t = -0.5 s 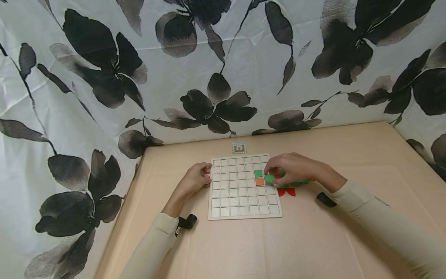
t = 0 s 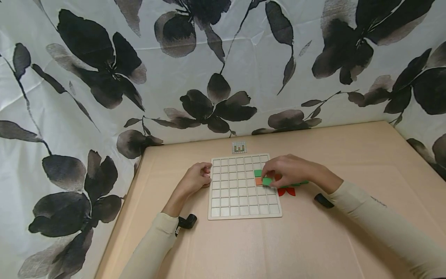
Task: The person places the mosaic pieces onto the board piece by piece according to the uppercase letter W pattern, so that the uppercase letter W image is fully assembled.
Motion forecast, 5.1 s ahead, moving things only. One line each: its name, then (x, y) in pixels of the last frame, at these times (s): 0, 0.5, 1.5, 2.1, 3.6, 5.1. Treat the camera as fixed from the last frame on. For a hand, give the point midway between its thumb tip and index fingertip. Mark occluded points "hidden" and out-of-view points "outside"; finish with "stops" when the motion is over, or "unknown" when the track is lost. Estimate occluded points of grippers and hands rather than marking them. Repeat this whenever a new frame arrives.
green square tile: (267, 181) (265, 184) (262, 189) stops
right hand: (266, 184) (263, 186) (262, 189) (262, 191) (282, 192) (284, 186)

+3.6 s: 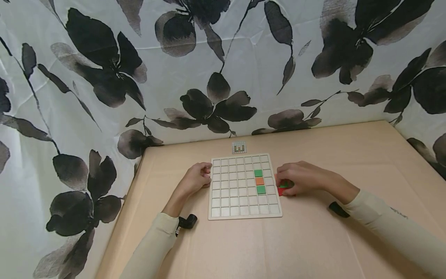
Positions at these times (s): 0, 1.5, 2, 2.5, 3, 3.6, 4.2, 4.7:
red quarter-circle tile: (281, 191) (284, 185) (286, 181) (286, 178) (284, 177) (280, 178) (277, 183) (272, 186)
right hand: (282, 193) (284, 187) (284, 184) (283, 183) (280, 182) (277, 183) (274, 187) (268, 190)

